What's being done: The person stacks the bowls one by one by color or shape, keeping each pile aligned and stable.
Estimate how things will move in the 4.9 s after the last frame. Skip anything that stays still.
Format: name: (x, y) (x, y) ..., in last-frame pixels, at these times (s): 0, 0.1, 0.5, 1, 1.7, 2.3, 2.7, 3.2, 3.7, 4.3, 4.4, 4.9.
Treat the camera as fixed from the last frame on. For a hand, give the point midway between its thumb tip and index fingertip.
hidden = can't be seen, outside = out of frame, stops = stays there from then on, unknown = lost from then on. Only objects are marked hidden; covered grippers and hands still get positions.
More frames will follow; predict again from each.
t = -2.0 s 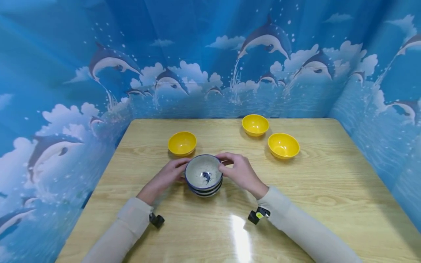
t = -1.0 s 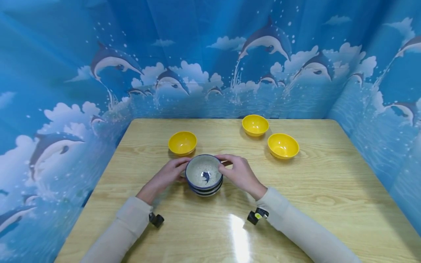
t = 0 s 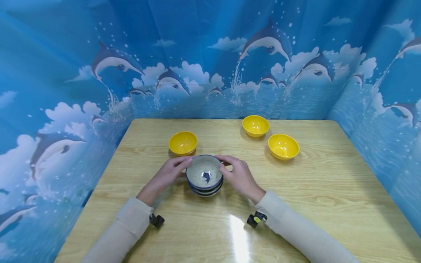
yellow plastic bowl: (284, 147) (284, 147) (284, 147) (284, 147) (284, 147) (284, 147) (284, 147) (284, 147) (282, 147) (283, 149) (283, 149) (280, 157)
right hand: (216, 161) (216, 161) (219, 161) (234, 158) (269, 139) (292, 129) (298, 128) (296, 135) (295, 140) (296, 144) (296, 144) (292, 150)

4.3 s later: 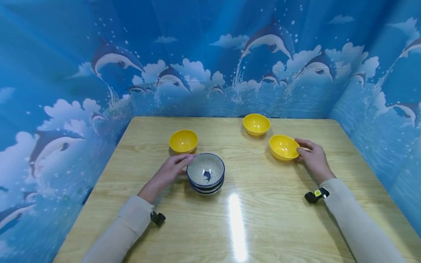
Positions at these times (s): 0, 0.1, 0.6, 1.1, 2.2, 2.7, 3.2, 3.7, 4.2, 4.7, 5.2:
yellow plastic bowl: (284, 148) (284, 148) (282, 156) (276, 164) (267, 178) stops
left hand: (194, 156) (194, 156) (194, 156) (194, 155) (194, 155) (194, 156) (190, 153) (178, 141) (167, 136) (169, 138) (170, 138)
right hand: (297, 143) (297, 143) (293, 149) (286, 156) (276, 167) stops

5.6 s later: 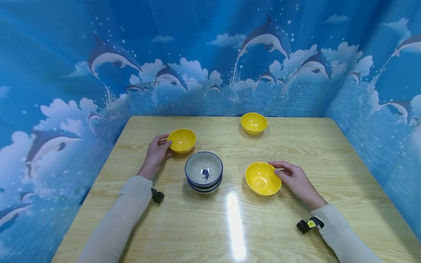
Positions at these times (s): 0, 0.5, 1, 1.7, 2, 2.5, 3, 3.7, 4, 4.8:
yellow plastic bowl: (182, 141) (183, 142) (183, 137) (193, 131) (199, 130) (209, 133) (222, 138) (245, 153) (249, 158) (261, 169)
left hand: (169, 137) (170, 138) (169, 133) (180, 126) (186, 124) (196, 124) (210, 129) (233, 140) (238, 145) (251, 155)

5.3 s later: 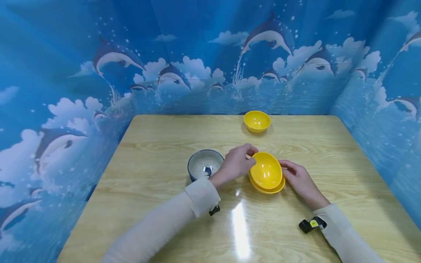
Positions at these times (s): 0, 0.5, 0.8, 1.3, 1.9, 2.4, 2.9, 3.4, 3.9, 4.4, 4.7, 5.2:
right hand: (276, 164) (278, 163) (278, 163) (277, 163) (278, 163) (279, 162) (280, 154) (284, 139) (286, 128) (281, 121) (277, 120) (271, 118)

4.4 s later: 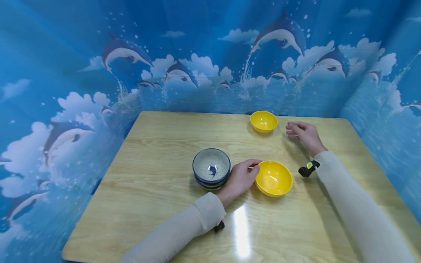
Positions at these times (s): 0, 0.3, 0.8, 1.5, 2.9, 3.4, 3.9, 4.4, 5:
yellow plastic bowl: (264, 122) (264, 122) (264, 122) (264, 122) (284, 137) (286, 147) (284, 157) (280, 165) (280, 171)
right hand: (289, 122) (285, 121) (278, 119) (276, 122) (295, 129) (296, 137) (294, 145) (289, 151) (288, 156)

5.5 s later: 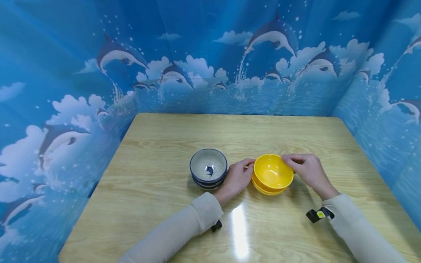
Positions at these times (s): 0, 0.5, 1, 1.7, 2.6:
left hand: (256, 161) (255, 162) (255, 162) (253, 161) (260, 152)

